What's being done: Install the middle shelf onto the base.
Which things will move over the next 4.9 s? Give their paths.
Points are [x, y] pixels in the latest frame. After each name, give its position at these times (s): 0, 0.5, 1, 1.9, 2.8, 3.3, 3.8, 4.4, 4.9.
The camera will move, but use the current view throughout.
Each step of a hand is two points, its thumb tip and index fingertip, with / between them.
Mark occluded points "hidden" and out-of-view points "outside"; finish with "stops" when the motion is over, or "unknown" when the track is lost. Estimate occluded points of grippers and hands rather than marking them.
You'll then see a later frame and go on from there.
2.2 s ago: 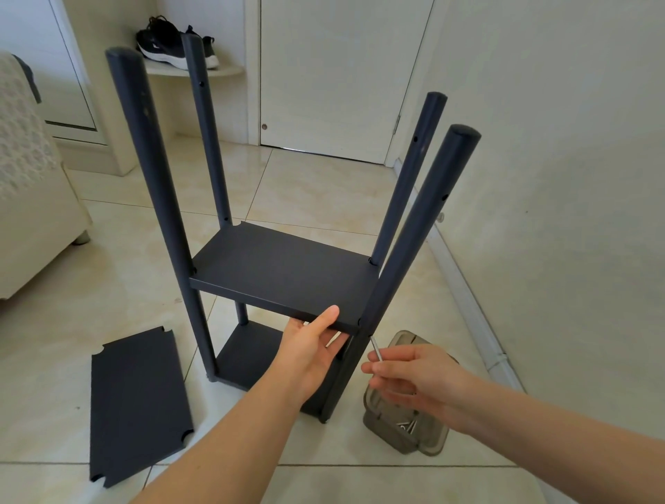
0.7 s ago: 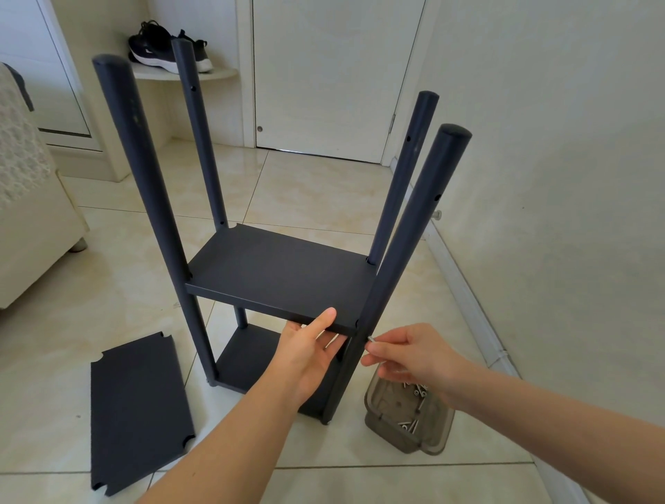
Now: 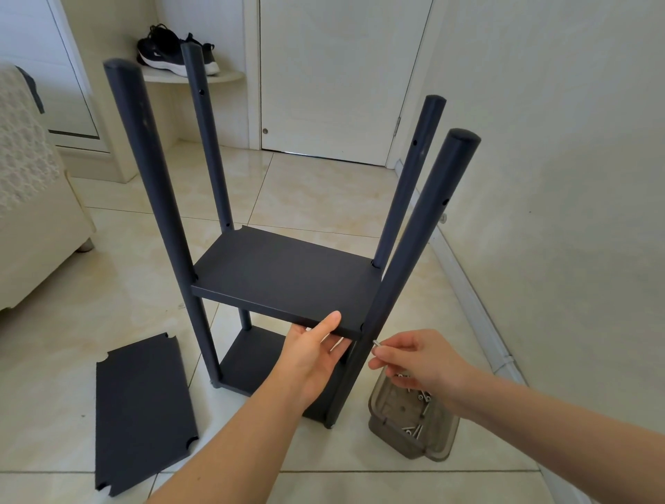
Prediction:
silver bolt: [376, 344] [376, 345] [375, 345] [377, 346] [367, 349] [366, 353] [372, 346] stops
right hand: [374, 348]/[371, 350] [372, 346]/[372, 346] [370, 347]/[370, 360] [370, 348]/[371, 353] [361, 343]/[375, 321] [358, 346]/[359, 298] [364, 347]/[374, 318] [364, 343]/[370, 302] [366, 343]/[369, 313]

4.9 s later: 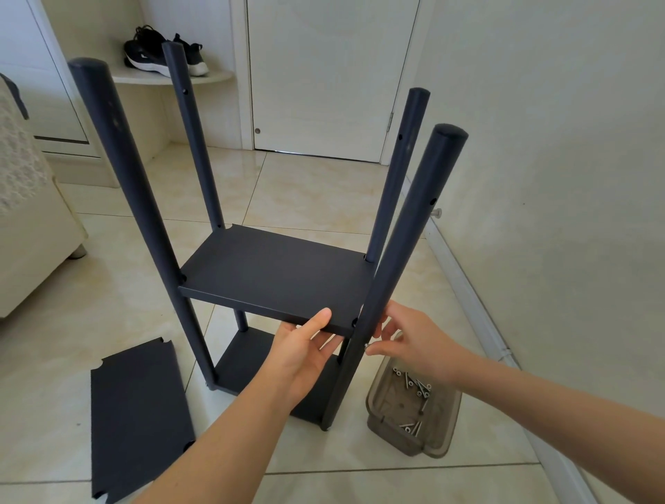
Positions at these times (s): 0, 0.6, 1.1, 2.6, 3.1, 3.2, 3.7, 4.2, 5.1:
four-post rack base: [249, 361] [246, 362] [244, 362] [242, 363] [240, 364] [240, 363] [240, 365] [239, 364] [305, 388]
silver bolt: [367, 346] [368, 349] [365, 350] [362, 354] [362, 354] [362, 353] [361, 354] [358, 352] [351, 354]
right hand: [358, 341]/[360, 311] [359, 343]/[359, 315] [356, 341]/[357, 314] [354, 346]/[355, 316] [354, 346]/[356, 316] [353, 346]/[356, 318] [353, 346]/[356, 318] [348, 351]/[359, 291] [350, 350]/[342, 322]

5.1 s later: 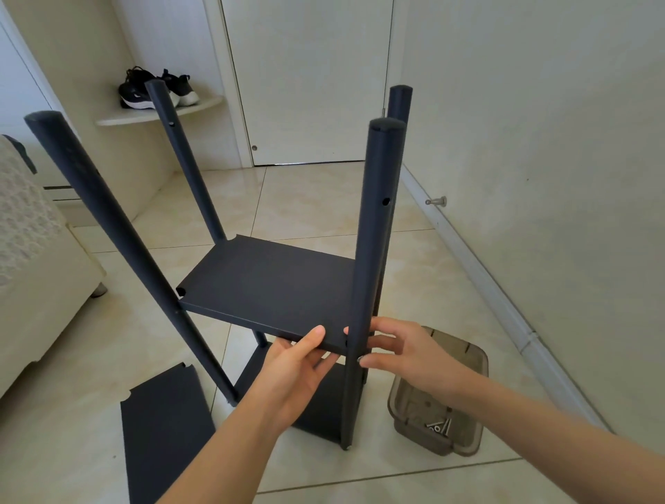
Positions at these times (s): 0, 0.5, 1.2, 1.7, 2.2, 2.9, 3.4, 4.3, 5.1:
dark shelf panel: [275, 287] [283, 288] [288, 294] [288, 294] [286, 299] [285, 292] [284, 293] [296, 299] [297, 300]
silver bolt: [361, 360] [359, 359] [354, 359] [351, 361] [354, 364] [356, 371] stops
left hand: [325, 329]/[326, 315] [318, 326]/[314, 317] [338, 362]/[316, 317] [287, 342]/[271, 336] [305, 330]/[297, 313] [305, 330]/[297, 308] [304, 331]/[296, 308] [303, 335]/[299, 315] [301, 333]/[298, 315]
right hand: [357, 357]/[346, 329] [358, 356]/[343, 331] [351, 358]/[337, 332] [348, 358]/[335, 331] [350, 363]/[339, 335] [354, 369]/[352, 315] [414, 367]/[406, 352] [428, 415]/[425, 417] [436, 407]/[426, 404]

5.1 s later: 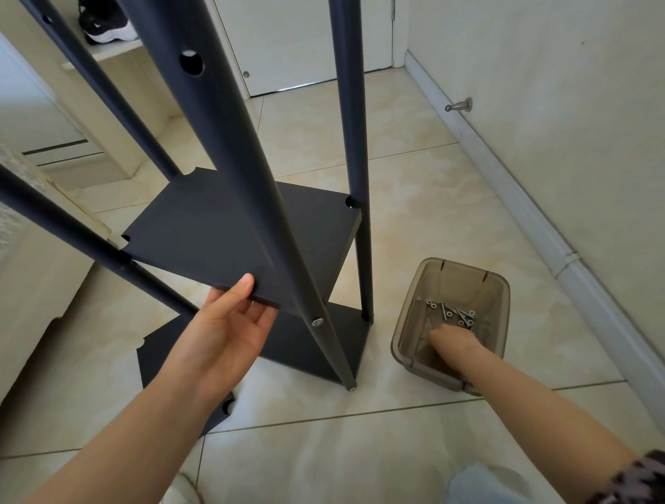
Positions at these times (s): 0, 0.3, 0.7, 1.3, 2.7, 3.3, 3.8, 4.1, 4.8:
dark shelf panel: [231, 237] [232, 237] [226, 237] [219, 237] [114, 220] [66, 243] [69, 306] [62, 330] [78, 337]
four-post rack base: [296, 343] [296, 343] [296, 343] [293, 363] [258, 324] [230, 322] [226, 313] [209, 302] [218, 294]
small metal nut: hidden hidden [419, 305] [335, 302] hidden hidden hidden hidden hidden
left hand: [255, 277]/[253, 255] [256, 278]/[252, 258] [258, 277]/[258, 250] [259, 276]/[256, 253] [168, 219]/[179, 215] [121, 235]/[135, 226] [102, 318]/[127, 303] [95, 351]/[122, 334] [113, 362]/[136, 346]
right hand: [449, 341]/[439, 338] [447, 344]/[440, 343] [419, 311]/[414, 311] [339, 294]/[326, 303] [260, 181]/[255, 192] [178, 169]/[188, 177] [121, 239]/[136, 247] [97, 279]/[114, 281] [112, 300]/[131, 303]

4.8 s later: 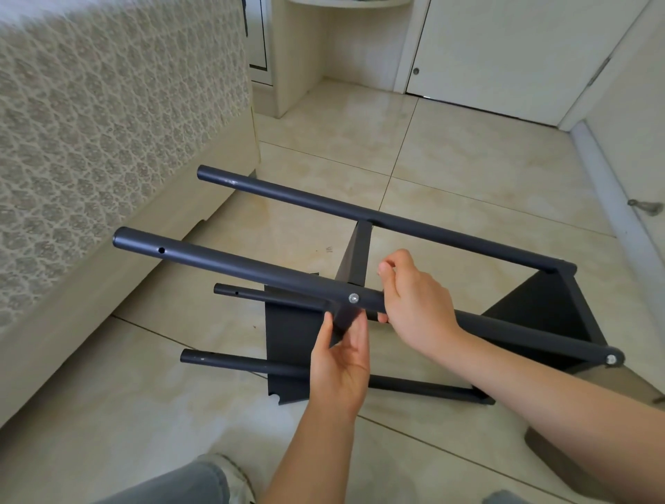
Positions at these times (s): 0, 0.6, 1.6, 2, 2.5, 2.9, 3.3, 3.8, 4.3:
dark shelf panel: [348, 283] [348, 289] [358, 273] [366, 275] [381, 283] [378, 285] [376, 285] [375, 289] [375, 290]
four-post rack base: [535, 322] [575, 329] [534, 320] [539, 315] [566, 302] [567, 299] [562, 289] stops
left hand: [337, 313]/[358, 307] [352, 347]/[377, 382] [362, 290]/[373, 247] [376, 290]/[383, 247] [390, 321]/[397, 272] [385, 315]/[390, 273] [380, 313]/[389, 266] stops
right hand: [381, 262]/[382, 269] [380, 263]/[381, 271] [416, 203]/[416, 212] [417, 212]/[418, 221] [421, 217]/[423, 222] [421, 217]/[419, 225] [431, 224]/[425, 234] [380, 308]/[374, 309] [367, 306]/[361, 310]

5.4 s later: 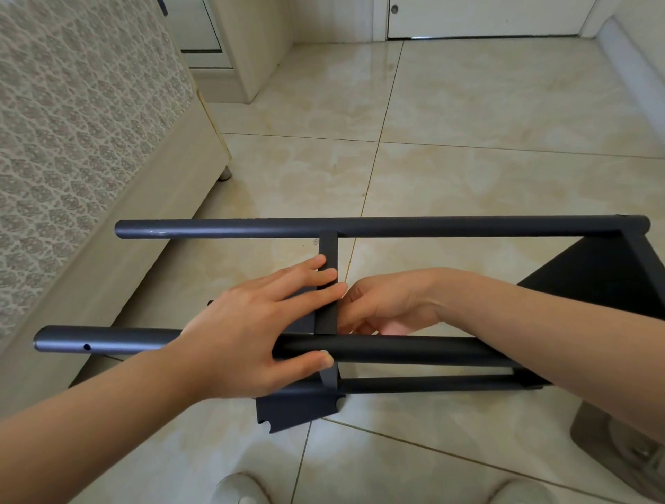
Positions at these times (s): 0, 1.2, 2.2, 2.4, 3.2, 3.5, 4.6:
dark shelf panel: [326, 315] [324, 341] stops
left hand: [331, 351]/[341, 282] [329, 391]/[341, 310] stops
right hand: [331, 333]/[322, 343] [331, 358]/[327, 371] [333, 360]/[325, 370] [328, 358]/[326, 371] [329, 355]/[331, 371] [332, 357]/[327, 366] [331, 352]/[330, 368]

